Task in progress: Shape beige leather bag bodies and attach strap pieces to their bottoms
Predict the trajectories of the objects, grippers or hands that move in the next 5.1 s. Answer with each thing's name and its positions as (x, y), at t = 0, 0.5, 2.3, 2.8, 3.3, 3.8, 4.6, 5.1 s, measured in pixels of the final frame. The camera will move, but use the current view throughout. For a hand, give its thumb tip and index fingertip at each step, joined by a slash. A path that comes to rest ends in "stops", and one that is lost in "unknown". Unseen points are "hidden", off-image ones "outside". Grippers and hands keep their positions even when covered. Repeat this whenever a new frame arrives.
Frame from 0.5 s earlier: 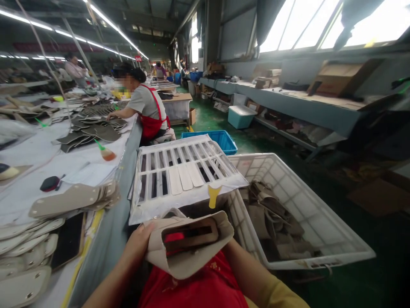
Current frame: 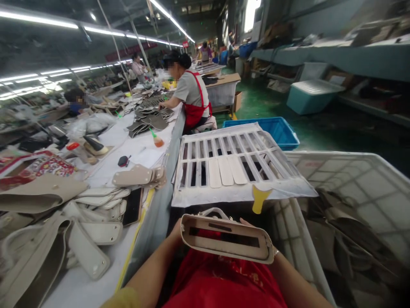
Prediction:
beige leather bag body: (225, 239) (226, 237) hidden hidden hidden (218, 248) (218, 248) (221, 256)
cream oblong bottom piece with lining: (238, 169) (238, 169) (236, 161) (232, 156) (231, 139) (204, 179) (205, 205) (221, 225)
right hand: (241, 220)/(236, 228) (269, 226)/(266, 243) (239, 167)/(241, 170) (238, 169)/(243, 169) (258, 153)/(259, 155) (257, 220)/(247, 183) (230, 220)/(228, 191) (251, 238)/(243, 203)

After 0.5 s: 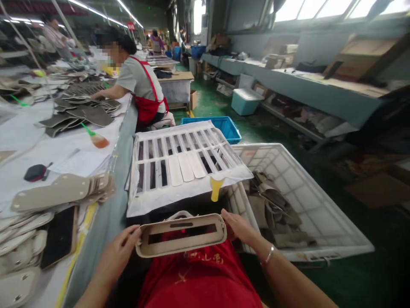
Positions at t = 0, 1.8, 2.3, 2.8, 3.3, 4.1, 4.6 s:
beige leather bag body: (181, 235) hidden hidden hidden (174, 250) (174, 250) (177, 257)
cream oblong bottom piece with lining: (197, 164) (191, 157) (187, 152) (180, 135) (143, 184) (148, 213) (175, 226)
left hand: (137, 230)/(139, 228) (166, 195)/(175, 186) (163, 196)/(172, 186) (147, 160)/(145, 161) (103, 196)/(102, 189) (128, 241)/(129, 229) (151, 241)/(157, 239)
right hand: (219, 212)/(218, 227) (195, 162)/(196, 165) (194, 164)/(198, 164) (206, 148)/(207, 150) (204, 213)/(196, 178) (183, 218)/(179, 189) (204, 228)/(196, 197)

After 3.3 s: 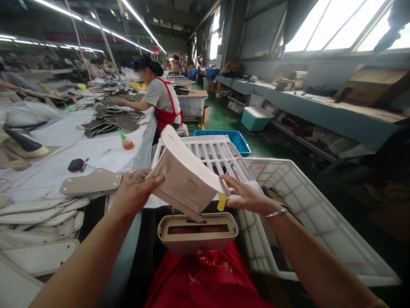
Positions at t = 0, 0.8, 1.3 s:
beige leather bag body: (198, 234) (198, 234) (200, 242)
cream oblong bottom piece with lining: (191, 171) (192, 190) (201, 214)
left hand: (159, 179)/(154, 175) (173, 214)/(170, 208) (177, 227)/(182, 226)
right hand: (229, 202)/(219, 177) (208, 208)/(206, 184) (222, 223)/(216, 195)

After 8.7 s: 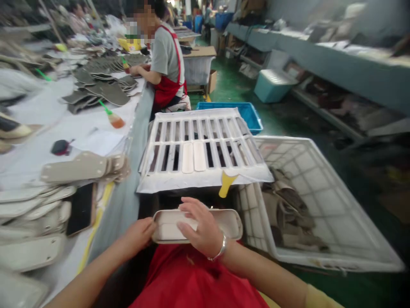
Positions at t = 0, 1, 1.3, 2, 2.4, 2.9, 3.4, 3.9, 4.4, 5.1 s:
left hand: (160, 223)/(156, 234) (162, 221)/(154, 232) (157, 215)/(155, 235) (162, 221)/(154, 229) (165, 224)/(151, 232) (221, 239)/(232, 231) (221, 242)/(231, 230) (221, 239)/(231, 230) (220, 241)/(230, 229) (212, 251)/(218, 223)
right hand: (186, 230)/(185, 213) (239, 222)/(243, 235) (240, 222)/(244, 236) (237, 223)/(241, 236) (239, 231)/(249, 242) (242, 226)/(246, 241) (238, 227)/(250, 245) (234, 224)/(245, 237) (233, 220)/(247, 240) (228, 221)/(240, 233)

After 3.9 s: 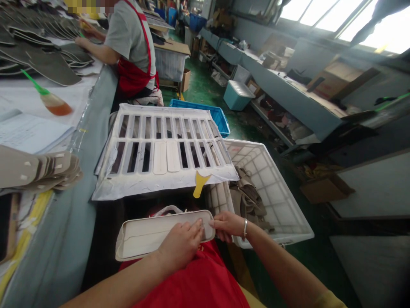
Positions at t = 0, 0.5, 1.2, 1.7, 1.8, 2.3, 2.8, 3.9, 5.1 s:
beige leather bag body: (163, 239) (162, 239) (170, 235) (173, 241) (173, 235) (166, 237) (174, 238) (180, 236) (166, 232)
cream oblong bottom piece with lining: (163, 234) (162, 234) (169, 226) (173, 234) (173, 230) (166, 234) (174, 236) (187, 234) (165, 236)
left hand: (195, 241)/(204, 230) (194, 244)/(203, 229) (187, 258)/(193, 227) (119, 238)/(115, 240) (121, 237)/(118, 237) (135, 228)/(124, 232) (185, 217)/(193, 218) (179, 225)/(188, 214) (140, 227)/(152, 225)
right hand: (207, 224)/(217, 234) (206, 220)/(219, 237) (202, 222)/(212, 231) (203, 224)/(214, 233) (203, 223)/(214, 231) (210, 216)/(216, 223) (205, 212)/(200, 213) (195, 218)/(199, 212) (156, 222)/(163, 215)

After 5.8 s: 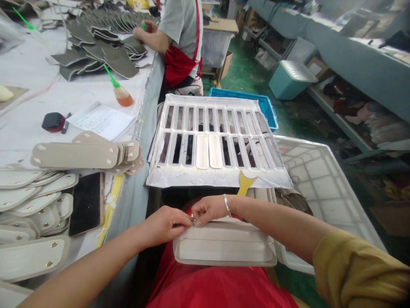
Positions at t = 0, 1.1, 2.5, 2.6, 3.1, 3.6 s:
beige leather bag body: (224, 240) (230, 265) (232, 260) (230, 258) (227, 247) (225, 239)
cream oblong bottom piece with lining: (224, 246) (231, 251) (233, 248) (231, 246) (227, 237) (225, 232)
left hand: (186, 227)/(195, 229) (251, 281)/(256, 269) (253, 266)/(249, 269) (252, 265)/(248, 269) (248, 254)/(245, 254) (226, 252)/(220, 254)
right hand: (197, 230)/(204, 221) (280, 280)/(277, 270) (268, 261)/(271, 287) (264, 260)/(263, 284) (254, 252)/(249, 264) (238, 243)/(230, 256)

